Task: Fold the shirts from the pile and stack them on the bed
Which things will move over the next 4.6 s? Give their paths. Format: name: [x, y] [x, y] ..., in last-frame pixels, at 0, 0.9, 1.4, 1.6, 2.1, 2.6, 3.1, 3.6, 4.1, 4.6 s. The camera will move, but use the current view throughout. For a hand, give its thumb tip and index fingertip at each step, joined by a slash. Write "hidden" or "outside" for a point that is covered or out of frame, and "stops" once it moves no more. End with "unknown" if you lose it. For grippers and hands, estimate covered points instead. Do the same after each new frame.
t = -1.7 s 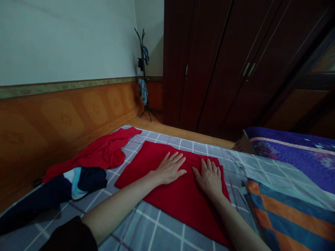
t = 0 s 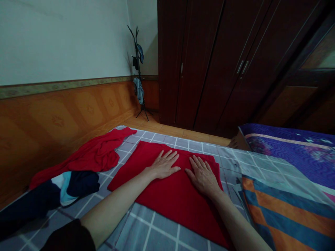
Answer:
red shirt: [170, 185] [174, 185] [174, 186] [173, 184] [172, 184] [165, 178] [165, 178] [166, 178] [166, 179] [163, 178]
left hand: [180, 168]/[179, 156] [171, 170]/[169, 155] [159, 183]/[158, 165] [143, 173]/[140, 159] [158, 184]/[159, 167] [144, 177]/[146, 162] [141, 175]/[145, 162] [142, 178]/[145, 162] [143, 179]/[145, 162] [141, 176]/[146, 163]
right hand: [187, 170]/[190, 159] [193, 166]/[203, 157] [193, 167]/[203, 158] [193, 167]/[203, 158] [193, 167]/[203, 158] [178, 168]/[186, 157] [171, 195]/[175, 180] [187, 219]/[185, 203] [185, 206]/[189, 188] [166, 190]/[169, 175]

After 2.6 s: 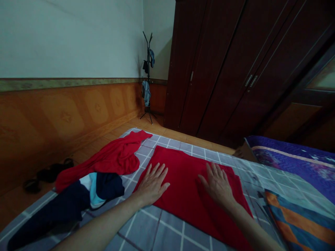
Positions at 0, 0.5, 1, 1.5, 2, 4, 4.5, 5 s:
red shirt: [188, 187] [189, 187] [191, 188] [190, 188] [188, 187] [185, 187] [166, 177] [164, 173]
left hand: [170, 184]/[169, 169] [166, 183]/[168, 169] [168, 185]/[168, 169] [169, 186]/[168, 169] [167, 184]/[169, 170] [151, 159]/[152, 151] [146, 155]/[147, 152] [149, 156]/[150, 154]
right hand: [200, 178]/[207, 167] [196, 205]/[198, 190] [215, 231]/[210, 214] [211, 218]/[213, 199] [190, 200]/[191, 184] [238, 205]/[236, 208] [169, 162]/[167, 159] [149, 171]/[148, 166]

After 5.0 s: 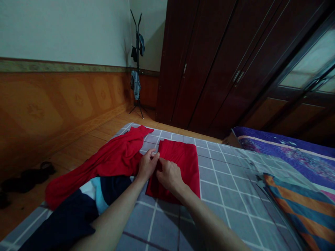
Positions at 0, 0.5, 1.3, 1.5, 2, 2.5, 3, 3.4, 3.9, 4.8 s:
left hand: [158, 153]/[157, 150] [159, 161]/[158, 149] [173, 171]/[173, 166] [173, 171]/[172, 161] [180, 179]/[175, 160] [189, 194]/[193, 177] [193, 200]/[199, 189] stops
right hand: [160, 169]/[157, 163] [174, 198]/[170, 177] [196, 203]/[188, 195] [201, 200]/[192, 196] [190, 205]/[182, 187] [192, 175]/[188, 166] [181, 161]/[180, 151] [172, 162]/[171, 152] [163, 155]/[167, 143] [156, 152]/[163, 141]

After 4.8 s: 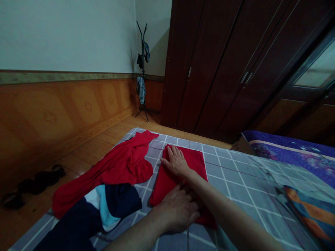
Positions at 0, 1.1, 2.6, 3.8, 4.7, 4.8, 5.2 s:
left hand: [202, 215]/[208, 204] [198, 216]/[195, 187] [193, 161]/[191, 150] [207, 166]/[206, 159] [177, 148]/[172, 141] [184, 154]/[181, 144] [173, 159]/[171, 150]
right hand: [161, 159]/[168, 147] [192, 170]/[193, 162] [182, 196]/[192, 171] stops

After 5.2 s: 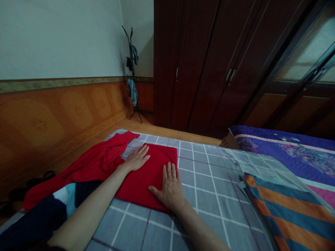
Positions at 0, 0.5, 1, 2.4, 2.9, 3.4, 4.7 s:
red shirt: [151, 176] [154, 175] [150, 174] [153, 178] [242, 220] outside outside
left hand: [148, 156]/[149, 148] [152, 176]/[156, 163] [136, 161]/[135, 158] [142, 174]/[141, 172] [219, 195]/[213, 178] [312, 249]/[285, 219] outside/[311, 213]
right hand: [148, 186]/[164, 165] [149, 186]/[164, 165] [149, 186]/[164, 166] [173, 185]/[171, 181] [319, 234]/[285, 205] outside outside

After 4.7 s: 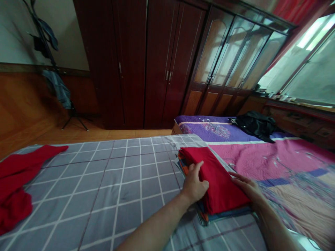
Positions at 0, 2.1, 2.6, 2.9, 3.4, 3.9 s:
red shirt: [215, 178] [184, 153] stops
red shirt: [16, 183] [16, 183] [16, 183] outside outside outside

